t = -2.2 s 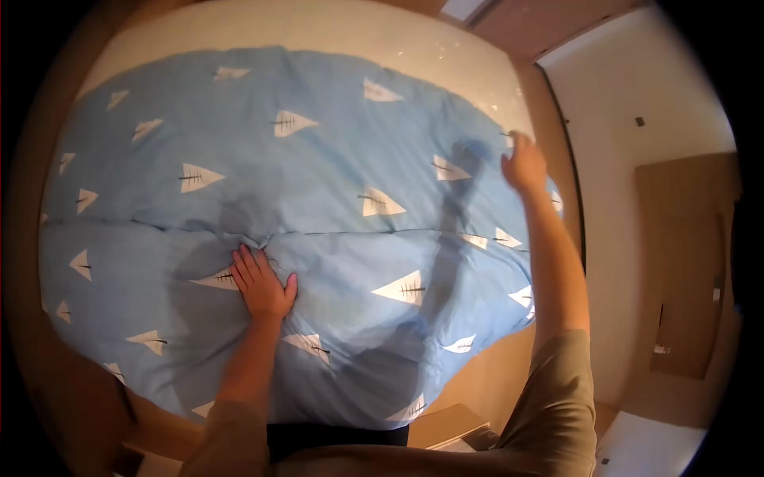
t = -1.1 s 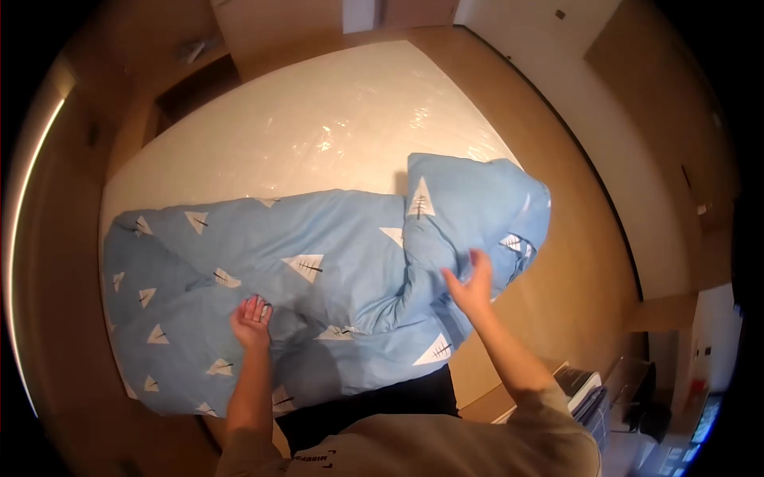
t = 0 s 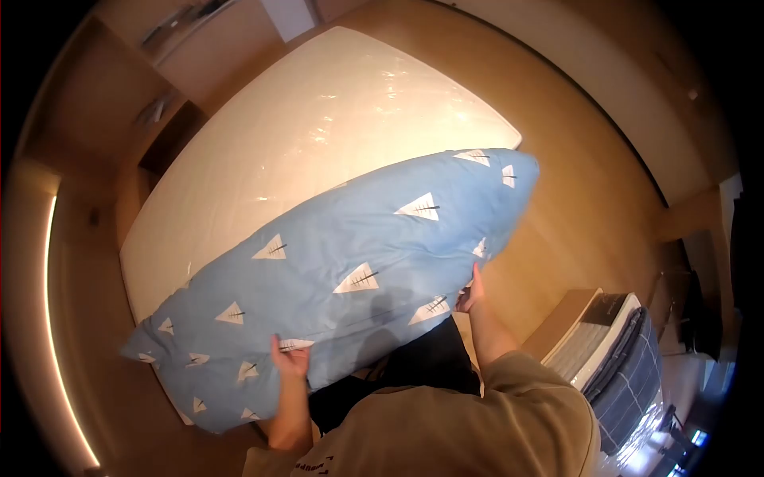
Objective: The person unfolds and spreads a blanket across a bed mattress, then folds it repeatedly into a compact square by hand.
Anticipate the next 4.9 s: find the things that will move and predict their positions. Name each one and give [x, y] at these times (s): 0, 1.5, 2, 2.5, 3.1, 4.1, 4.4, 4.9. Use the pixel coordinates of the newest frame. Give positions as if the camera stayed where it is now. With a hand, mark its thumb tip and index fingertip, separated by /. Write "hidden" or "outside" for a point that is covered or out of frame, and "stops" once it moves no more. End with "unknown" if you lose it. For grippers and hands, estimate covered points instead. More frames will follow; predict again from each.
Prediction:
blue blanket with white tree pattern: [334, 274] [317, 239] [331, 219] [331, 224] [334, 227] [255, 329] [237, 340] [259, 341]
left hand: [276, 334]/[286, 326] [249, 337]/[260, 330] [255, 337]/[265, 332] [227, 338]/[239, 328] [265, 347]/[270, 341] [219, 424]/[220, 414] [195, 427]/[200, 419] [243, 421]/[254, 411]
right hand: [480, 265]/[461, 274] [492, 137]/[494, 163] [464, 92]/[462, 75] [495, 123]/[490, 132] [508, 108]/[500, 117] [425, 235]/[416, 235] [384, 249]/[377, 252] [385, 274]/[385, 277]

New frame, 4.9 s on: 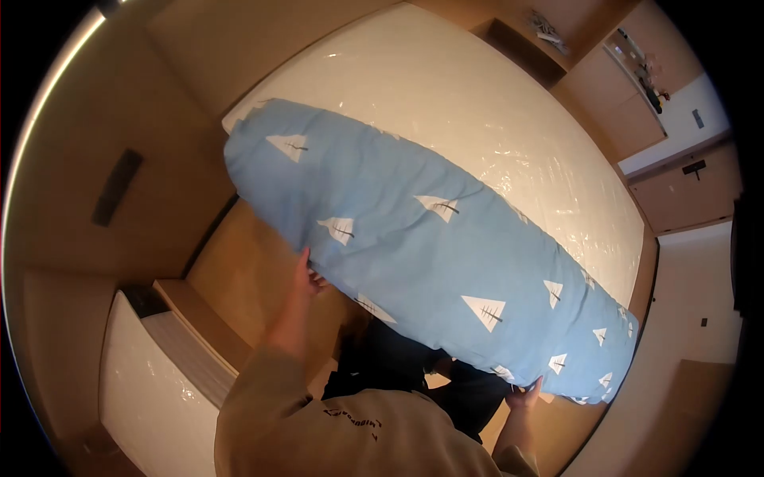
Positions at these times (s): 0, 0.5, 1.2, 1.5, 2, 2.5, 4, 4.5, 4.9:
blue blanket with white tree pattern: [430, 256] [453, 253] [508, 188] [477, 217] [433, 182] [423, 177] [542, 295] [514, 265] [542, 275]
left hand: [307, 247]/[318, 253] [307, 221]/[313, 216] [348, 166]/[323, 148] [313, 233]/[301, 227] [289, 113]/[285, 122] [273, 117]/[269, 136] [488, 309]/[514, 288] [489, 297]/[508, 285] [505, 287]/[513, 255]
right hand: [542, 377]/[528, 370] [564, 352]/[556, 340] [603, 341]/[595, 331] [509, 363]/[509, 356] [539, 298]/[529, 294] [538, 318]/[529, 318] [596, 390]/[589, 398] [612, 391]/[608, 390] [598, 330]/[609, 329]

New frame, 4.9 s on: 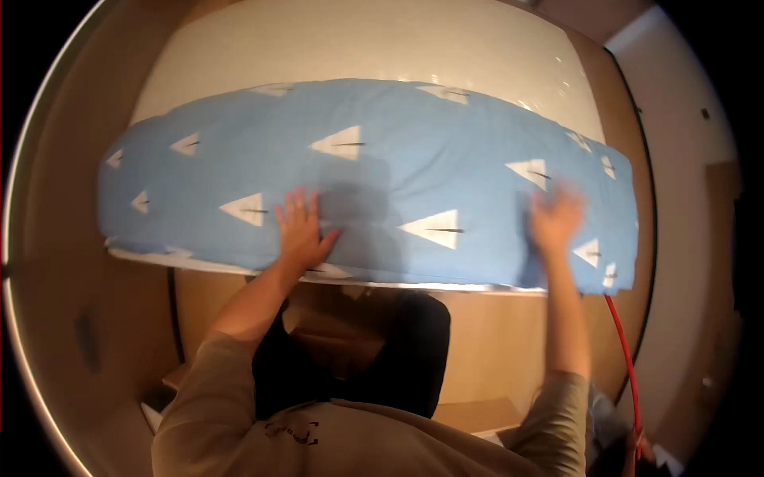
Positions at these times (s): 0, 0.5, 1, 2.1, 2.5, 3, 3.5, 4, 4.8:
blue blanket with white tree pattern: [376, 185] [422, 188] [414, 186] [263, 261] [269, 234] [287, 227] [319, 215] [326, 200] [311, 206]
left hand: [334, 233]/[311, 194] [329, 233]/[309, 194] [327, 231]/[310, 194] [264, 296]/[293, 277] [308, 326]/[301, 273] [297, 292]/[301, 274] [330, 222]/[337, 212] [328, 214]/[336, 202] [363, 291]/[348, 245]
right hand: [537, 201]/[559, 189] [584, 231]/[604, 226] [617, 270]/[601, 268] [360, 362]/[353, 349] [431, 345]/[431, 325] [432, 324]/[429, 309] [470, 312]/[454, 293] [471, 313]/[465, 297] [442, 269]/[480, 235]

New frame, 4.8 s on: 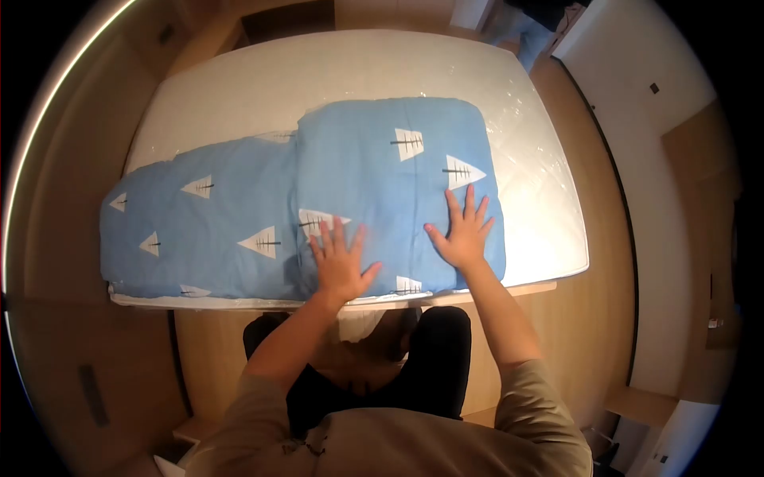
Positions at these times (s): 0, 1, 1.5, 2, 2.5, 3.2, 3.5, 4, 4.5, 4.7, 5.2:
blue blanket with white tree pattern: [322, 205] [359, 202] [290, 204] [217, 217] [175, 232] [245, 220] [250, 221] [282, 230] [266, 255] [266, 258] [209, 337]
left hand: [375, 263]/[357, 225] [346, 231]/[335, 228] [343, 228]/[329, 225] [141, 277]/[141, 287] [120, 270]/[124, 271] [229, 291]/[235, 283] [230, 305]/[234, 291] [173, 281]/[190, 276] [191, 310]/[207, 304] [188, 311]/[202, 302] [105, 378]/[108, 359]
right hand: [431, 227]/[450, 193] [496, 208]/[490, 209] [410, 178]/[435, 153] [331, 232]/[343, 194] [310, 285]/[312, 234] [256, 310]/[298, 271] [253, 238]/[289, 229] [281, 241]/[300, 239] [291, 252]/[302, 233] [287, 281]/[274, 258] [205, 362]/[196, 327]

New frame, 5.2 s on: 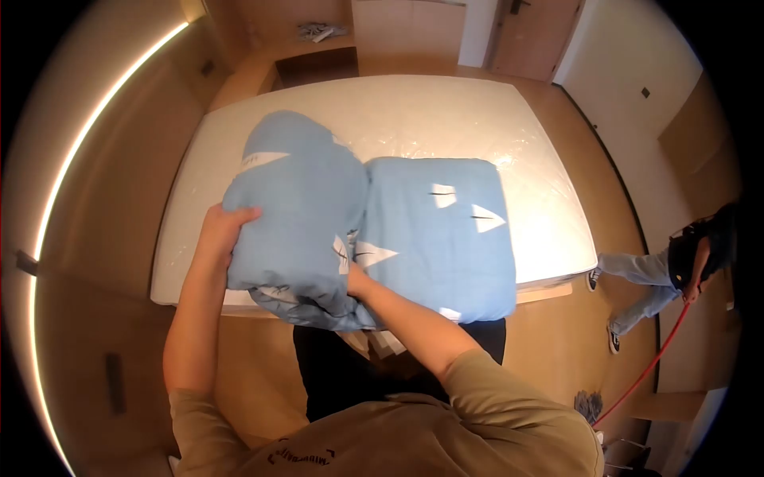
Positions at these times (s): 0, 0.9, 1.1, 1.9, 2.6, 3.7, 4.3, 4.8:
blue blanket with white tree pattern: [376, 233] [415, 224] [435, 215] [441, 181] [444, 173] [447, 178] [448, 183] [457, 173]
left hand: [263, 210]/[264, 204] [495, 298]/[496, 270] [504, 302]/[507, 269] [423, 258]/[436, 240] [456, 184]/[452, 154] [462, 194]/[449, 156] [465, 143]/[460, 117] [464, 147]/[460, 119]
right hand: [327, 274]/[331, 242] [457, 193]/[484, 192] [477, 181]/[499, 191] [490, 165]/[498, 175] [450, 125]/[456, 107] [476, 168]/[484, 153] [486, 199]/[503, 188] [486, 208]/[505, 189]

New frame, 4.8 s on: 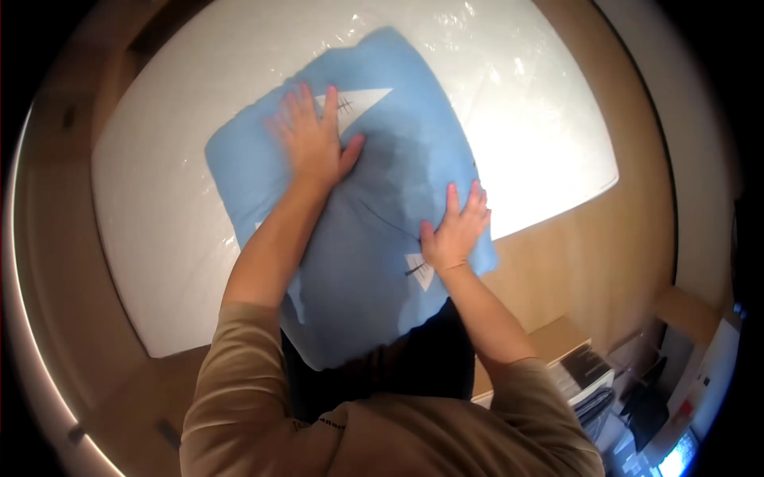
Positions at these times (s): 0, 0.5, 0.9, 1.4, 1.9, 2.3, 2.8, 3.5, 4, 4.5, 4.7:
blue blanket with white tree pattern: [358, 197] [339, 226] [366, 198] [327, 211] [307, 182] [321, 171] [332, 172] [333, 169] [334, 161] [325, 166] [351, 137]
left hand: [362, 134]/[335, 88] [305, 264]/[251, 231] [308, 293]/[328, 278] [207, 272]/[232, 248] [303, 265]/[288, 252] [306, 259]/[299, 243] [274, 257]/[253, 243] [328, 241]/[300, 210] [333, 236]/[305, 206] [288, 243]/[244, 247] [311, 237]/[323, 231]
right hand: [425, 222]/[452, 185] [421, 212]/[445, 174] [457, 187]/[463, 172] [411, 243]/[401, 245] [333, 242]/[350, 244] [427, 96]/[462, 82] [447, 192]/[451, 187] [448, 188]/[455, 181] [441, 195]/[449, 184] [410, 222]/[411, 228] [371, 230]/[365, 256]

